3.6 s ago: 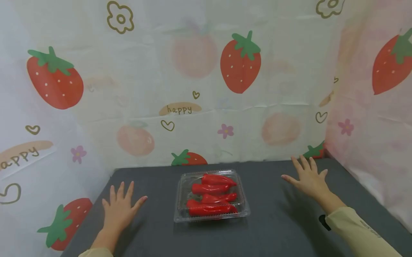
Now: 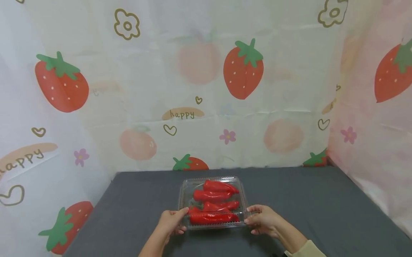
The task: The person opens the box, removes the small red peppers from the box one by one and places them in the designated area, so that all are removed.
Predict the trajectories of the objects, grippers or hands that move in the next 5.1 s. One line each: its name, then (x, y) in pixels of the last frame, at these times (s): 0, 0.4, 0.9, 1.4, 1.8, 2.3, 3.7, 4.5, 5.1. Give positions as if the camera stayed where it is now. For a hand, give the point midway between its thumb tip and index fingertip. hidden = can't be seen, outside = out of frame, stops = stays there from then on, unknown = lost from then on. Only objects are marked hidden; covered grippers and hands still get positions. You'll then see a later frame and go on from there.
left hand: (184, 207) (185, 206) (182, 213) (182, 217) (183, 218) (183, 218) (180, 206) stops
right hand: (239, 211) (240, 213) (239, 213) (239, 213) (240, 213) (240, 213) (241, 203) (240, 193) (242, 185)

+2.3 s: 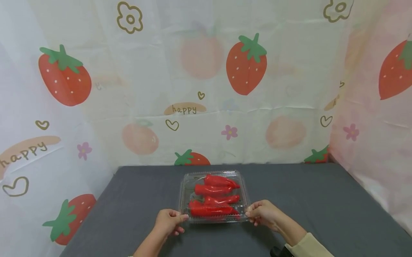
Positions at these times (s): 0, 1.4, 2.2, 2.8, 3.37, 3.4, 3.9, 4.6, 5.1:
left hand: (184, 212) (182, 201) (182, 198) (183, 201) stops
right hand: (240, 209) (242, 199) (241, 189) (243, 181) (242, 176) (242, 176) (242, 170) (241, 162) (239, 161)

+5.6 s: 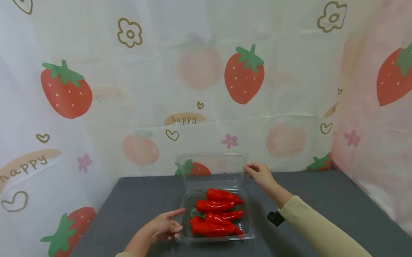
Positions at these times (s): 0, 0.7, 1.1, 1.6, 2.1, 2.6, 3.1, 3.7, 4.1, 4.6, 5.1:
clear plastic clamshell box: (215, 210) (214, 210) (214, 210) (213, 209) (214, 209) (213, 210) (214, 211) (214, 215) (213, 218) stops
left hand: (184, 212) (183, 212) (183, 212) (183, 211) (183, 212) (182, 213) (182, 214) (181, 217) stops
right hand: (239, 166) (238, 163) (237, 163) (237, 164) (236, 163) (235, 164) (234, 167) (235, 172) (234, 174) (234, 178) (234, 180)

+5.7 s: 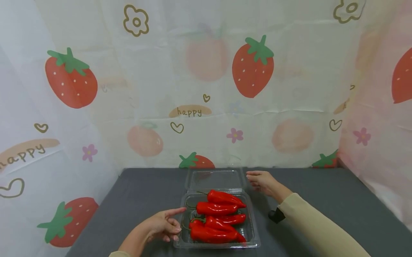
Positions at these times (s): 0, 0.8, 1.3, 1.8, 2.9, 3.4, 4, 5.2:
small red pepper: (225, 198) (225, 198) (225, 198) (226, 200) (225, 202) (226, 198) (235, 190) (250, 175)
right hand: (241, 172) (227, 179) (221, 186) (221, 190) (218, 196) (220, 191) (229, 179) (246, 166)

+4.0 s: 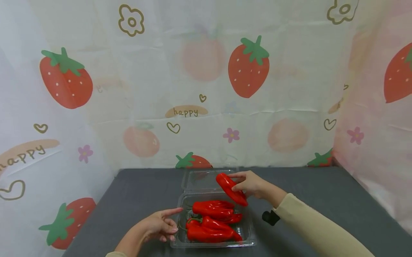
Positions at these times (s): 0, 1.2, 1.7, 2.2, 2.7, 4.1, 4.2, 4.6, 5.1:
small red pepper: (231, 189) (247, 175) (254, 172) (258, 172) (260, 175) (258, 183) stops
right hand: (225, 179) (242, 166) (250, 163) (253, 163) (256, 167) (255, 176) (254, 176) (253, 176) (256, 177)

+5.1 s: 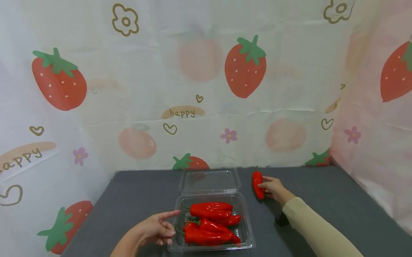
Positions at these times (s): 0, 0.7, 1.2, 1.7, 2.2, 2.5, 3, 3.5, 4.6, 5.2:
small red pepper: (210, 212) (210, 212) (210, 212) (210, 212) (210, 212) (210, 212) (210, 212) (211, 211) (222, 199) (232, 193)
right hand: (254, 177) (255, 177) (248, 177) (234, 184) (225, 187) (220, 190) (210, 198) (206, 203) (218, 191) (227, 186)

